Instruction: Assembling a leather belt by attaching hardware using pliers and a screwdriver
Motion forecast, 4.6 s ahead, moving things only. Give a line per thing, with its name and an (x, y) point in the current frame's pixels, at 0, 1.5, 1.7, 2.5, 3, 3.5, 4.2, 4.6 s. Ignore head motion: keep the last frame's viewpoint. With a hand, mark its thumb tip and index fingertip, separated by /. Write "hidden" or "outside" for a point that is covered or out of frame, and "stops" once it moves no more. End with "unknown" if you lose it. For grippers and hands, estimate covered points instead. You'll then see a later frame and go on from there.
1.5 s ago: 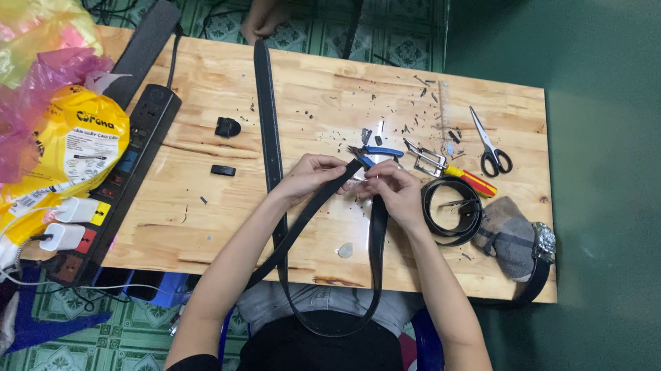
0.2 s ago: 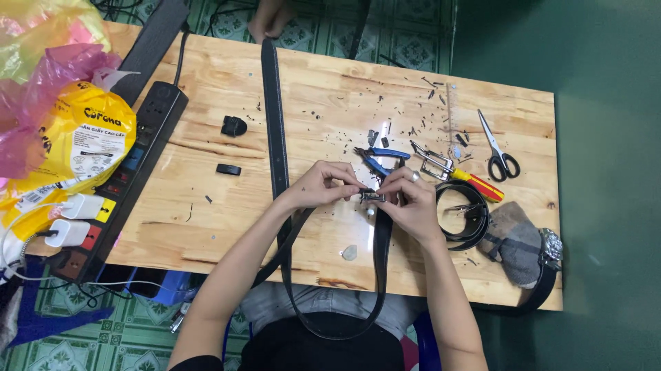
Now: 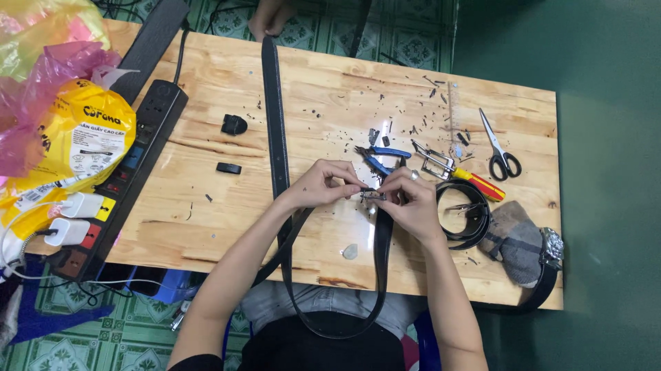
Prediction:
black leather belt strap: (281, 253) (270, 267) (268, 267) (358, 217) (247, 263) (258, 246) (240, 256) (344, 251)
small metal belt buckle: (372, 195) (372, 192) (375, 190) (372, 217) hidden hidden hidden hidden
left hand: (360, 189)/(365, 189) (358, 194)/(361, 194) (357, 194)/(361, 197) (355, 223)/(357, 214) (356, 253)/(361, 240) (346, 240)/(351, 224) (339, 245)/(343, 230) (338, 246)/(341, 230)
right hand: (374, 196)/(377, 190) (365, 195)/(368, 183) (363, 191)/(366, 183) (370, 215)/(368, 215) (376, 228)/(374, 232) (367, 230)/(360, 216) (361, 231)/(352, 230) (360, 241)/(350, 236)

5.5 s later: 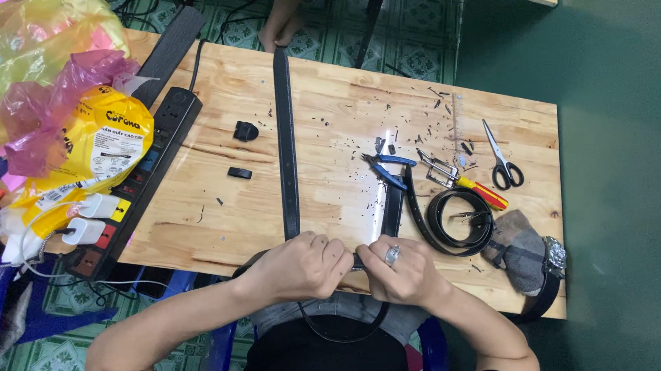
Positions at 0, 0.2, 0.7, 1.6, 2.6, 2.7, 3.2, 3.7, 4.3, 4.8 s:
black leather belt strap: (250, 263) (255, 265) (263, 264) (343, 228) (345, 242) (345, 240) (345, 231) (340, 257) (379, 199) (386, 91)
small metal belt buckle: hidden hidden hidden (384, 220) (384, 237) (386, 236) (382, 227) hidden hidden hidden
left hand: (340, 261)/(336, 254) (342, 266)/(334, 259) (354, 253)/(344, 253) (365, 225)/(366, 216) (368, 236)/(366, 237) (370, 236)/(367, 234) (356, 230)/(359, 226) (314, 275)/(318, 267) (288, 145)/(300, 139) unknown
right hand: (371, 256)/(360, 255) (373, 254)/(359, 258) (369, 240)/(368, 245) (371, 230)/(372, 201) (366, 241)/(371, 231) (368, 239)/(373, 231) (369, 231)/(367, 226) (417, 248)/(421, 260) (660, 335)/(643, 338) (472, 282)/(450, 279)

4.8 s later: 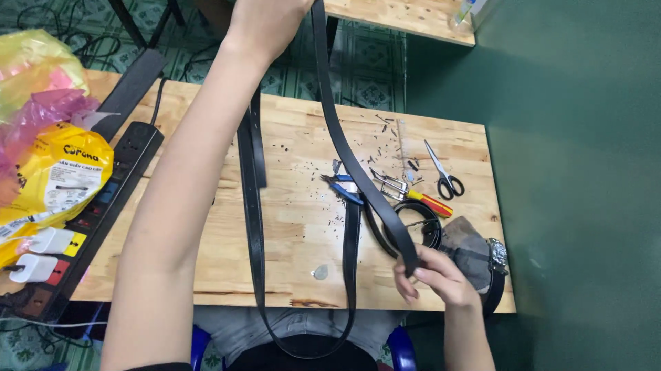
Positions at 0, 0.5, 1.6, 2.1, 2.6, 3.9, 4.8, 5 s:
black leather belt strap: (330, 113) (307, 108) (325, 141) (324, 142) (322, 142) (328, 133) (331, 140) (332, 139)
right hand: (417, 272)/(399, 272) (374, 249)/(357, 245) (322, 213)/(322, 206) (323, 212)/(326, 207) (323, 219)/(327, 215) (323, 211)/(321, 202) (323, 215)/(325, 206) (327, 215)/(328, 207)

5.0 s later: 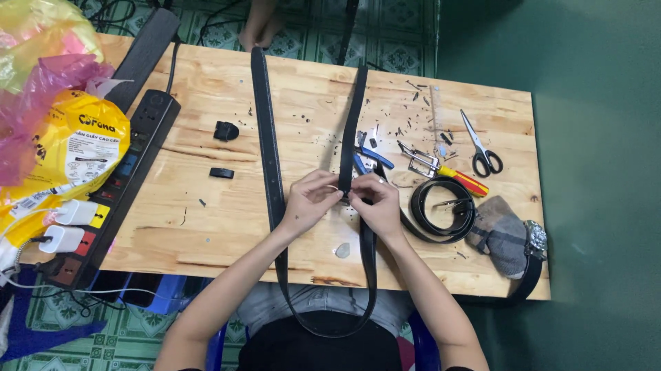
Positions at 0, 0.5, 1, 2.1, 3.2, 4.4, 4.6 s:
small metal belt buckle: (345, 199) (339, 195) hidden hidden (346, 210) (363, 183) (358, 185)
left hand: (343, 195)/(342, 173) (338, 186)/(339, 170) (341, 188)/(347, 178) (340, 189)/(342, 180) (345, 197)/(340, 208) (341, 191)/(342, 182) (342, 192)/(342, 184)
right hand: (348, 195)/(349, 186) (342, 191)/(344, 184) (342, 195)/(339, 200) (337, 190)/(342, 202) (347, 199)/(356, 211) (360, 185)/(354, 175) (355, 189)/(353, 174)

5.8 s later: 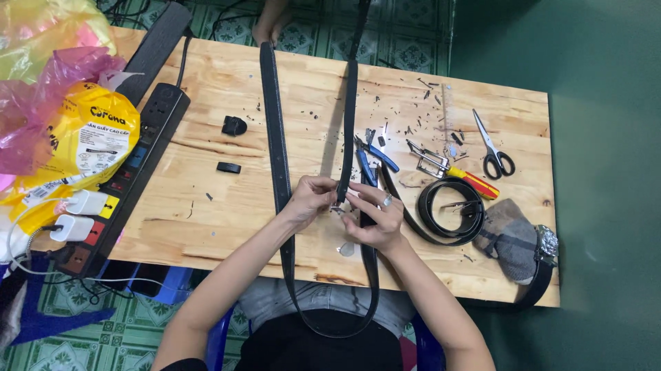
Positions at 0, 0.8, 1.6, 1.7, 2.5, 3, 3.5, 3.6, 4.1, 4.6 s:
black leather belt strap: (350, 103) (335, 95) (305, 106) (304, 104) (304, 104) (307, 100) (309, 102) (312, 102) (301, 98) (303, 97)
small metal belt buckle: (340, 208) (363, 192) (355, 197) (355, 195) (353, 198) (348, 189) (347, 197) (347, 199) (349, 184) (348, 188)
left hand: (339, 197)/(340, 188) (343, 186)/(334, 162) (339, 188)/(335, 187) (339, 188)/(335, 187) (342, 190)/(337, 186) (343, 187)/(339, 188) (344, 193)/(339, 193) (343, 196)/(337, 200) (337, 181)/(340, 179) (337, 182)/(341, 184)
right hand: (339, 215)/(344, 197) (354, 196)/(357, 190) (356, 193)/(350, 192) (355, 192)/(351, 192) (352, 194)/(350, 195) (351, 191)/(349, 186) (353, 194)/(350, 194) (353, 197)/(350, 198) (351, 189)/(351, 177) (350, 192)/(350, 184)

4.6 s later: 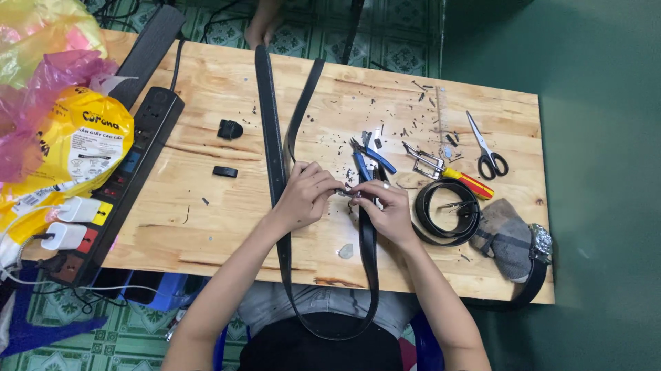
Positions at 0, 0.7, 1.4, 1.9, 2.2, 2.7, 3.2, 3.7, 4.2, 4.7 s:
black leather belt strap: (303, 101) (300, 100) (329, 112) (322, 168) (322, 170) (421, 168) (417, 144) (414, 137) outside (300, 62)
small metal belt buckle: (349, 192) (345, 192) (263, 194) (106, 344) (116, 281) (254, 204) (274, 238) (302, 287) (167, 66) hidden
left hand: (337, 186)/(342, 188) (341, 191)/(341, 188) (285, 194)/(287, 188) (134, 343)/(157, 333) (132, 289)/(139, 268) (247, 206)/(272, 192) (322, 229)/(330, 207) (304, 280)/(327, 276) (108, 56)/(149, 9) outside
right hand: (351, 196)/(351, 188) (346, 197)/(347, 188) (347, 197)/(345, 180) (333, 142)/(323, 136) (369, 108)/(364, 104) (452, 127)/(469, 109) (472, 67)/(513, 68) (465, 8)/(477, 13) (402, 72)/(412, 78) (399, 114)/(414, 88)

